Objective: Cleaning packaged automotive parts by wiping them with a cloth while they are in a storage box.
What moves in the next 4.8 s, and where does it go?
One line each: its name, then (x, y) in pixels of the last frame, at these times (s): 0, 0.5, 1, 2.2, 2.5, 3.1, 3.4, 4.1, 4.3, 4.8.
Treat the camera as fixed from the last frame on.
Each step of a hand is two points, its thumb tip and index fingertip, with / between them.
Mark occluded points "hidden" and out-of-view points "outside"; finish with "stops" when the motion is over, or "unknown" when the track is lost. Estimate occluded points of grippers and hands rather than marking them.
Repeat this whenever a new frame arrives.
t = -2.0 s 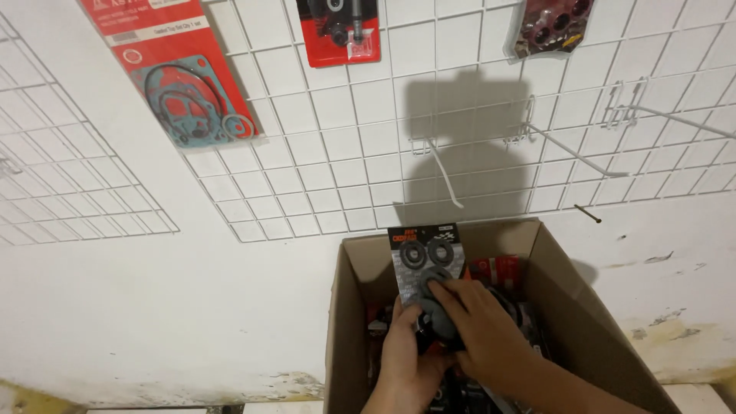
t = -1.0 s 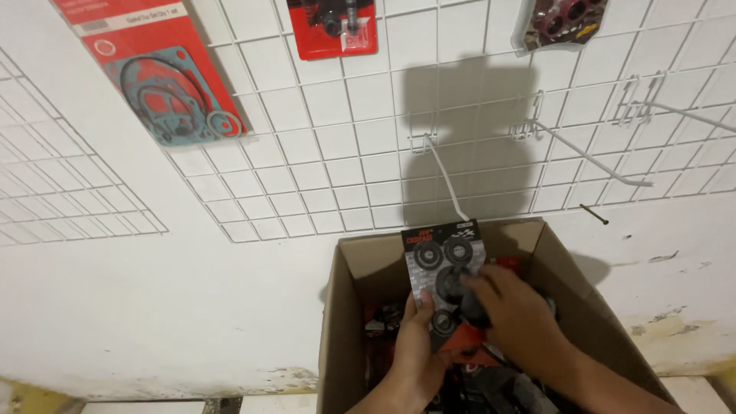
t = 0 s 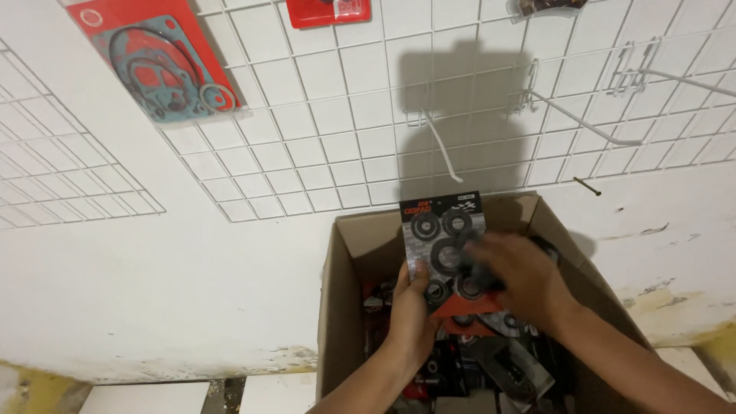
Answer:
carded pack of round oil seals: (447, 255) (456, 260) (459, 256) (458, 256) (468, 255) (474, 259) (473, 260) (484, 276) (485, 271) (489, 277)
dark grey wiping cloth: (481, 267) (462, 298) (483, 271) (466, 276) (471, 284) (482, 261) (468, 289) (485, 256) (459, 274) (477, 259)
left hand: (421, 266)/(433, 251) (424, 264)/(439, 251) (428, 265)/(443, 259) (431, 265)/(445, 255) (437, 265)/(450, 249) (446, 272)/(450, 252) (443, 281)/(443, 251) (457, 280)/(462, 264) (449, 284)/(446, 260) (464, 275)/(457, 258)
right hand: (500, 289)/(469, 247) (466, 314)/(446, 286) (486, 306)/(474, 246) (468, 307)/(460, 258) (487, 319)/(460, 271) (480, 288)/(480, 243) (462, 325)/(450, 279) (512, 263)/(475, 236) (474, 271)/(443, 261) (498, 250)/(462, 239)

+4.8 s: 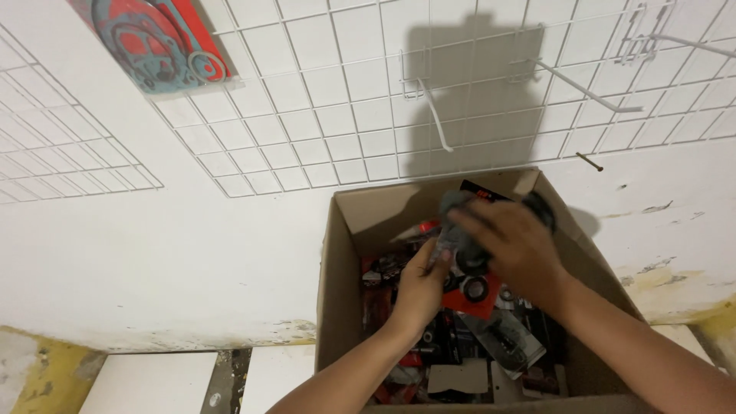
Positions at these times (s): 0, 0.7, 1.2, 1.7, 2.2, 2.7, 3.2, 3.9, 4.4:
carded pack of round oil seals: (477, 251) (444, 226) (439, 223) (442, 226) (427, 218) (421, 239) (426, 264) (443, 267) (445, 273)
dark grey wiping cloth: (466, 232) (468, 225) (460, 244) (445, 278) (494, 225) (465, 259) (447, 250) (433, 293) (445, 260)
left hand: (452, 249)/(446, 232) (415, 230)/(416, 213) (410, 232)/(413, 215) (414, 231)/(410, 216) (399, 227)/(404, 214) (427, 226)/(398, 209) (374, 216)/(437, 221) (381, 228)/(435, 243) (395, 225)/(448, 241)
right hand: (487, 223)/(451, 212) (489, 266)/(463, 223) (481, 278)/(458, 232) (452, 305)/(435, 267) (497, 202)/(511, 180) (443, 286)/(445, 234) (461, 277)/(442, 233) (439, 287)/(431, 291) (457, 275)/(442, 242)

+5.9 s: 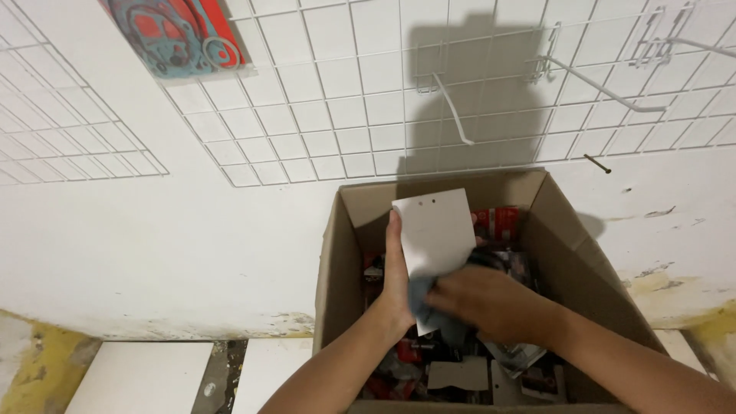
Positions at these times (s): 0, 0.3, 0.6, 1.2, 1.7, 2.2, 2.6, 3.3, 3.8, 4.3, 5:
carded pack of round oil seals: (438, 256) (447, 267) (437, 258) (418, 248) (417, 249) (447, 266) (452, 267) (457, 277) (445, 263) (450, 260) (451, 264)
dark grey wiping cloth: (439, 306) (466, 243) (448, 276) (433, 329) (447, 273) (474, 225) (473, 226) (439, 257) (438, 271) (437, 306) (443, 284)
left hand: (379, 203)/(454, 211) (387, 219)/(454, 229) (378, 206)/(458, 217) (365, 212)/(432, 198) (359, 213)/(433, 203) (385, 219)/(447, 231) (396, 222)/(456, 233) (402, 221)/(467, 237) (394, 208)/(461, 231) (410, 218)/(447, 228) (400, 215)/(451, 237)
right hand: (458, 317)/(424, 290) (479, 276)/(457, 233) (457, 290)/(443, 260) (449, 334)/(419, 322) (471, 299)/(440, 260) (499, 252)/(469, 207) (496, 250)/(471, 206) (464, 274)/(431, 235) (471, 295)/(430, 251) (455, 304)/(427, 299) (466, 319)/(431, 271)

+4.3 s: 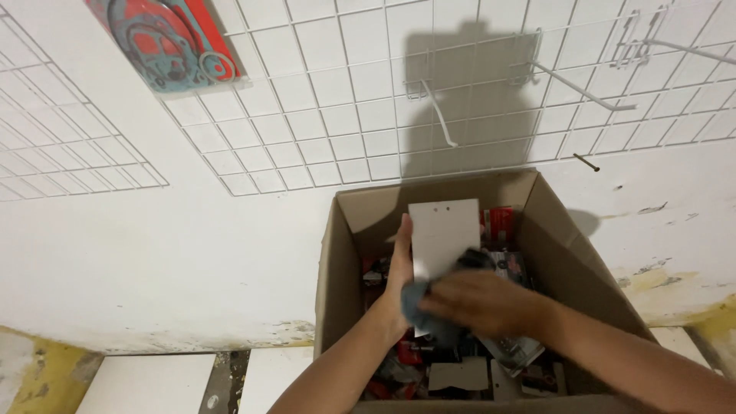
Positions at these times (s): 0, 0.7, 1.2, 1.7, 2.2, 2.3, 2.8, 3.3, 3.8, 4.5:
carded pack of round oil seals: (445, 262) (446, 266) (440, 256) (437, 255) (449, 271) (447, 270) (450, 272) (453, 275) (451, 275) (442, 262)
dark grey wiping cloth: (432, 308) (438, 286) (455, 269) (450, 274) (442, 256) (446, 248) (467, 224) (472, 221) (451, 258) (428, 329)
left hand: (404, 221)/(441, 230) (394, 218)/(446, 239) (379, 219)/(439, 228) (378, 211)/(437, 223) (408, 218)/(464, 234) (402, 215)/(465, 232) (422, 214)/(469, 232) (420, 221)/(447, 243) (405, 225)/(444, 240) (403, 213)/(464, 218)
right hand: (450, 306)/(422, 301) (461, 321)/(426, 273) (475, 311)/(447, 255) (471, 311)/(441, 260) (471, 276)/(431, 237) (475, 277)/(439, 231) (490, 254)/(465, 203) (492, 249)/(469, 199) (458, 284)/(444, 235) (436, 333)/(417, 330)

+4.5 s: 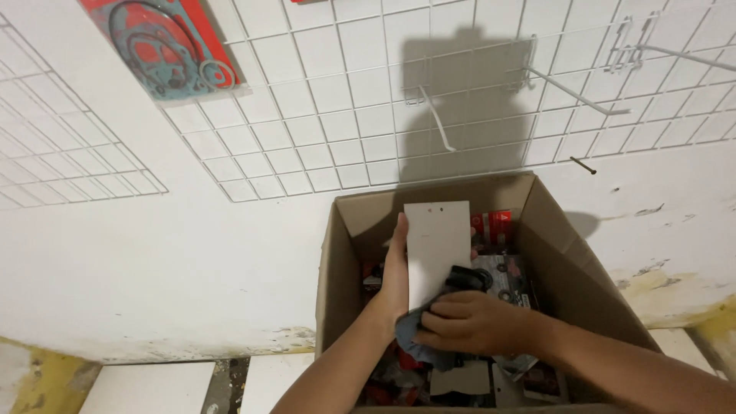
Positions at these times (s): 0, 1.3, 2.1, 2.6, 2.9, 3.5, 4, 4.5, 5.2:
carded pack of round oil seals: (439, 265) (433, 232) (471, 261) (472, 261) (449, 248) (467, 265) (424, 234) (425, 233) (439, 237)
dark grey wiping cloth: (428, 331) (492, 242) (446, 257) (449, 252) (463, 229) (452, 241) (459, 249) stops
left hand: (400, 217)/(460, 221) (400, 224)/(398, 220) (440, 250)/(444, 227) (436, 257)/(437, 227) (420, 236)/(419, 212) (441, 253)/(435, 223) (397, 222)/(396, 206) (401, 225)/(398, 206) (411, 222)/(415, 204)
right hand: (435, 335)/(417, 333) (458, 242)/(472, 225) (467, 259)/(435, 240) (478, 260)/(435, 233) (495, 255)/(452, 214) (482, 253)/(440, 221) (485, 268)/(453, 233) (467, 268)/(456, 228) (488, 250)/(450, 226)

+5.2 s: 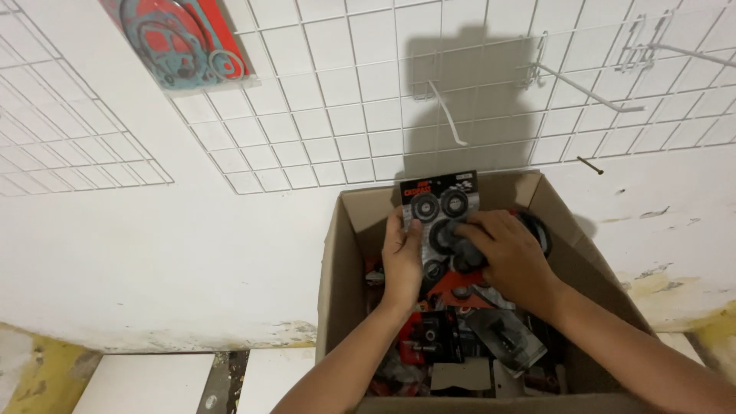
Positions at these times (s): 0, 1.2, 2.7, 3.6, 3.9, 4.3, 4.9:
carded pack of round oil seals: (444, 233) (436, 228) (421, 224) (435, 236) (443, 242) (431, 231) (442, 239)
dark grey wiping cloth: (465, 247) (453, 265) (465, 253) (464, 237) (454, 258) (445, 277) (493, 214)
left hand: (416, 218)/(420, 200) (396, 210)/(414, 211) (382, 214)/(389, 208) (403, 221)/(409, 212) (407, 225)/(417, 217) (395, 221)/(403, 214) (407, 222)/(417, 214)
right hand: (493, 247)/(455, 223) (442, 278)/(436, 256) (486, 265)/(457, 235) (486, 242)/(459, 209) (470, 260)/(440, 235) (451, 274)/(430, 263) (485, 238)/(510, 192)

